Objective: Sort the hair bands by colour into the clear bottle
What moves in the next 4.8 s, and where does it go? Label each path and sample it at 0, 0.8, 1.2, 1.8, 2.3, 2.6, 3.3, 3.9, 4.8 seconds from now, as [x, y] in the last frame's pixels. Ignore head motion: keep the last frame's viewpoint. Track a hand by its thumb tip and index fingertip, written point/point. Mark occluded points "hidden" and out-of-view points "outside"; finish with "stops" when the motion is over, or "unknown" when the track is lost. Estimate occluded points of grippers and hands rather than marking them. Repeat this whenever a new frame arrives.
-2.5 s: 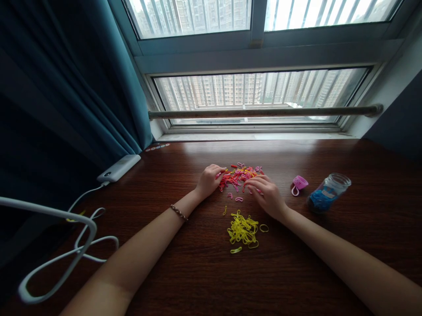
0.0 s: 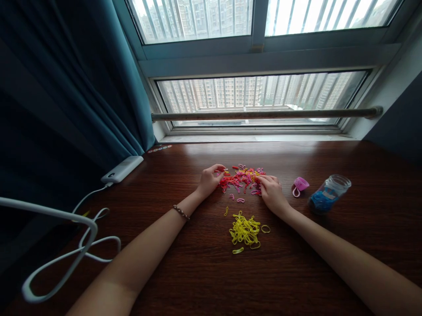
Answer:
yellow hair band: [226, 172] [245, 189] [252, 218] hidden hidden hidden hidden hidden hidden
left hand: [224, 173]/[226, 170] [243, 189]/[244, 189] [249, 218]/[251, 217] [236, 178]/[237, 173] [236, 178]/[238, 170] [235, 179]/[239, 177] [230, 177]/[230, 178] [229, 176]/[235, 172] [231, 177]/[236, 175]
right hand: [261, 184]/[254, 179] [260, 185]/[252, 177] [262, 183]/[255, 178] [244, 208]/[239, 208] [259, 179]/[255, 182] [262, 178]/[258, 178] [255, 180]/[253, 175] [259, 179]/[259, 176] [258, 181]/[257, 179]

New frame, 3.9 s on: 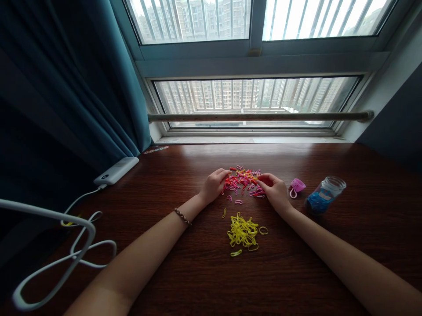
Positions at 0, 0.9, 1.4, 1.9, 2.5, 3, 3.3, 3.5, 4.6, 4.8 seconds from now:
yellow hair band: [255, 180] [255, 182] [255, 180] [232, 256] stops
yellow hair band: [224, 212] [224, 212] [224, 212] [224, 212] [224, 212] [225, 216] [226, 217] [231, 218] hidden hidden
left hand: [228, 178]/[234, 174] [229, 179]/[235, 177] [230, 180]/[234, 177] [232, 181]/[234, 180] [240, 208]/[236, 210] [230, 216]/[231, 218] [230, 216]/[228, 214] [231, 219]/[228, 220] [240, 188]/[241, 176] [240, 188]/[239, 176]
right hand: [257, 181]/[257, 178] [257, 183]/[255, 181] [258, 182]/[256, 180] [249, 193]/[245, 194] [259, 188]/[253, 183] [262, 184]/[258, 178] [258, 188]/[256, 190] [257, 189]/[257, 191] [256, 184]/[251, 180] [260, 181]/[253, 176]

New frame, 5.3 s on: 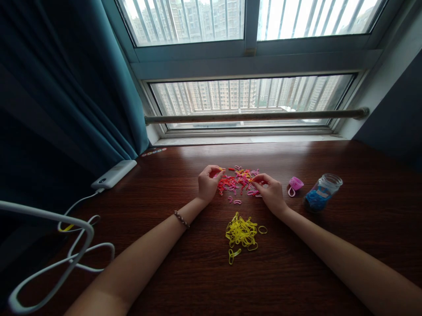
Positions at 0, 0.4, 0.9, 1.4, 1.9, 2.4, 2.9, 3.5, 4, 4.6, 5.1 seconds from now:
yellow hair band: [224, 170] [225, 174] [226, 175] [225, 175] [225, 175] [226, 175] [225, 175] [226, 176] [232, 204] stops
yellow hair band: hidden hidden hidden hidden hidden hidden hidden [249, 181] [249, 180] [244, 187] [244, 189]
left hand: [223, 171]/[222, 171] [227, 174]/[223, 173] [227, 175]/[224, 174] [227, 175]/[224, 174] [227, 175]/[224, 174] [227, 175]/[224, 174] [227, 175]/[224, 174] [227, 175]/[224, 175] [236, 186]/[238, 190] [241, 189]/[243, 188] [246, 193]/[246, 188]
right hand: [253, 182]/[253, 181] [252, 181]/[253, 178] [254, 180]/[256, 181] [254, 180]/[256, 182] [254, 182]/[254, 180] [254, 180]/[252, 181] [253, 181]/[250, 178] [253, 181]/[251, 180] [253, 180]/[250, 179] [247, 187]/[247, 183] [247, 189]/[245, 188]

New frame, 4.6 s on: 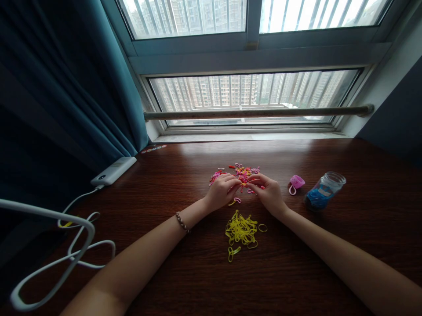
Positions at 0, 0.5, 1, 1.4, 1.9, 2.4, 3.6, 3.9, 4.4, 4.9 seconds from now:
yellow hair band: [244, 184] [245, 186] [248, 182] [233, 217] [251, 259] stops
left hand: [241, 187]/[243, 186] [247, 190]/[247, 185] [237, 179]/[236, 179] [229, 183]/[228, 184] [231, 211]/[231, 213] [240, 204]/[241, 207] [235, 170]/[237, 167] [235, 169]/[238, 166] [237, 169]/[239, 169] [235, 162]/[235, 160]
right hand: [247, 185]/[247, 181] [247, 187]/[245, 186] [251, 183]/[249, 180] [237, 220]/[236, 222] [255, 180]/[248, 174] [254, 180]/[246, 176] [258, 178]/[254, 176] [258, 178]/[258, 177] [258, 176]/[255, 177] [259, 177]/[255, 173]

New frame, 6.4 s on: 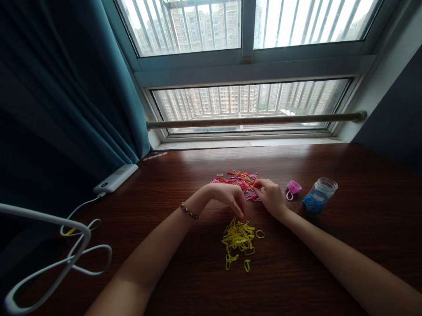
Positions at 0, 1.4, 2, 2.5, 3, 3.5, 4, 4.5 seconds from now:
left hand: [243, 220]/[245, 221] [235, 180]/[239, 176] [234, 180]/[235, 180] [230, 180]/[233, 178] [231, 176]/[233, 176] [232, 177]/[232, 176] [232, 173]/[231, 173] [232, 173]/[233, 170]
right hand: [255, 187]/[253, 188] [252, 184]/[248, 179] [259, 180]/[253, 179] [257, 182]/[255, 180] [257, 182]/[257, 182] [257, 181]/[257, 182] [253, 183]/[253, 183] [238, 205]/[235, 207]

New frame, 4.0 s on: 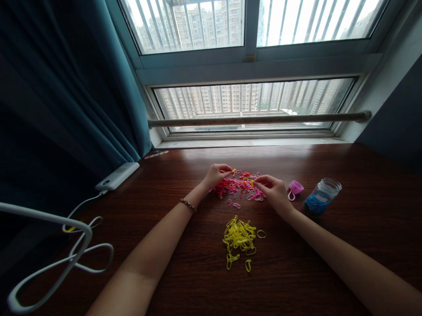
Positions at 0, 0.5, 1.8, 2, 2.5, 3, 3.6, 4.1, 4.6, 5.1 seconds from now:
yellow hair band: hidden hidden [257, 184] [256, 183] [245, 193] hidden hidden hidden hidden hidden
yellow hair band: hidden hidden hidden hidden [238, 176] [239, 196] hidden hidden hidden hidden
yellow hair band: hidden hidden hidden hidden hidden hidden [255, 177] [241, 199] [212, 240] [212, 240]
yellow hair band: hidden hidden hidden hidden hidden hidden hidden hidden [240, 174] [246, 200]
left hand: [233, 173]/[233, 172] [234, 172]/[234, 170] [242, 182]/[243, 182] [242, 183]/[241, 184] [238, 177]/[239, 178] [236, 197]/[236, 199] [247, 187]/[246, 189] [237, 185]/[247, 180] [240, 176]/[239, 175] [246, 199]/[248, 199]
right hand: [255, 183]/[254, 182] [240, 205]/[236, 207] [260, 183]/[258, 183] [259, 183]/[258, 183] [248, 190]/[246, 190] [253, 182]/[248, 178] [258, 180]/[253, 178] [243, 196]/[241, 198] [258, 183]/[253, 179] [262, 182]/[257, 179]

